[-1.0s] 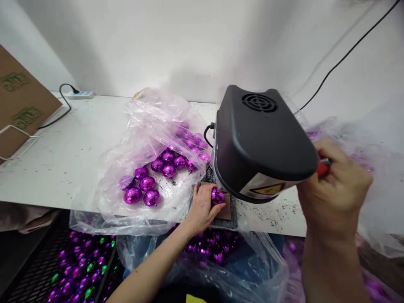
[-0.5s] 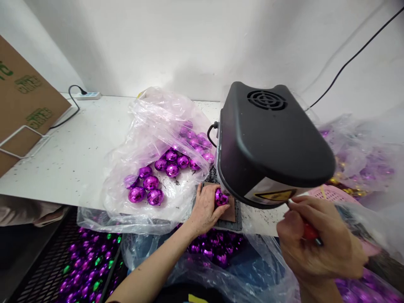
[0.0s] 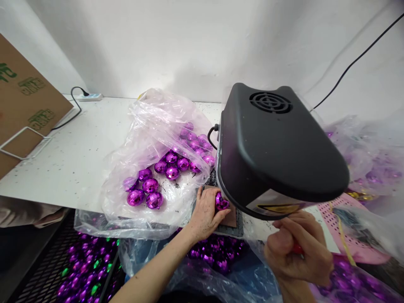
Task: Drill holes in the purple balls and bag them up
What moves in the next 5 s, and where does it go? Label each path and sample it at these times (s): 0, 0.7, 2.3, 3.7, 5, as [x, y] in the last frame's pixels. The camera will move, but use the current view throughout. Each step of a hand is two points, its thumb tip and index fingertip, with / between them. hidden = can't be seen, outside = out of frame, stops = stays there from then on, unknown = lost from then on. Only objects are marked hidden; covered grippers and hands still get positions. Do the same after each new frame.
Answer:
shiny purple ball: [154, 200] [154, 200] [174, 204] [220, 203] [221, 203]
red-grip drill press lever: [297, 247] [322, 245] hidden [339, 158] hidden
left hand: [226, 208]/[224, 194] [226, 207]/[224, 193] [168, 201]/[176, 192] [224, 210]/[225, 196] [228, 211]/[228, 198]
right hand: [274, 223]/[273, 222] [302, 212]/[290, 208] unknown

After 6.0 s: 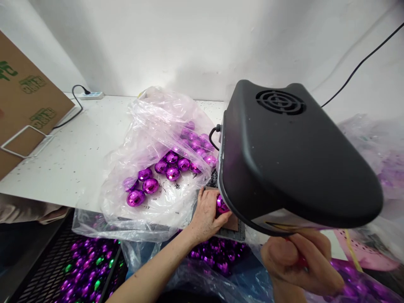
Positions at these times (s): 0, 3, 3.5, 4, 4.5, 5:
shiny purple ball: [136, 198] [159, 211] [170, 219] [193, 211] [206, 201] [222, 205]
red-grip drill press lever: [302, 261] hidden hidden [362, 159] [360, 164] [359, 165]
left hand: [231, 213]/[228, 198] [161, 218]/[154, 202] [150, 216]/[168, 201] [187, 210]/[197, 202] [210, 204]/[209, 191] [228, 215]/[227, 198]

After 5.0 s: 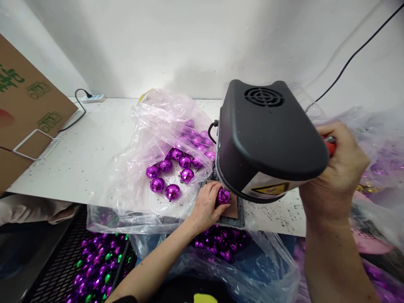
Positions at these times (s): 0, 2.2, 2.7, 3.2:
shiny purple ball: [223, 196] [223, 196] [220, 244] hidden
left hand: [229, 204]/[227, 189] [227, 202]/[226, 188] [221, 256]/[225, 228] [179, 190]/[177, 180]

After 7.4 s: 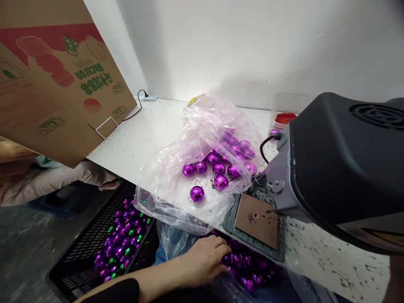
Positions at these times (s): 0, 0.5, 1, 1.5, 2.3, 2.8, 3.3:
shiny purple ball: [197, 194] [203, 192] [234, 205] [257, 210] [261, 214] stops
left hand: [227, 265]/[231, 246] [204, 185]/[206, 187] [233, 202]/[237, 198] [262, 218]/[259, 200] [264, 222]/[267, 205] [267, 224]/[269, 205] [268, 226]/[266, 206]

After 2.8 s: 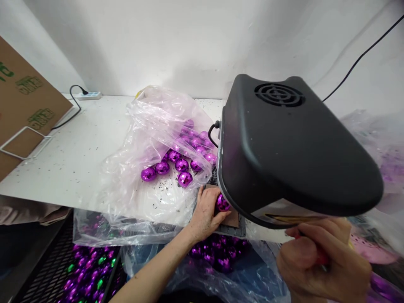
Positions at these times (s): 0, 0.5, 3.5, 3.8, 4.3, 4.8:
shiny purple ball: [184, 178] [184, 178] [185, 206] [196, 202] [209, 196] [220, 200]
red-grip drill press lever: hidden [310, 255] hidden [359, 157] stops
left hand: [228, 210]/[228, 192] [229, 212]/[226, 193] [176, 195]/[190, 190] [193, 196]/[199, 193] [213, 194]/[211, 188] [226, 206]/[222, 192]

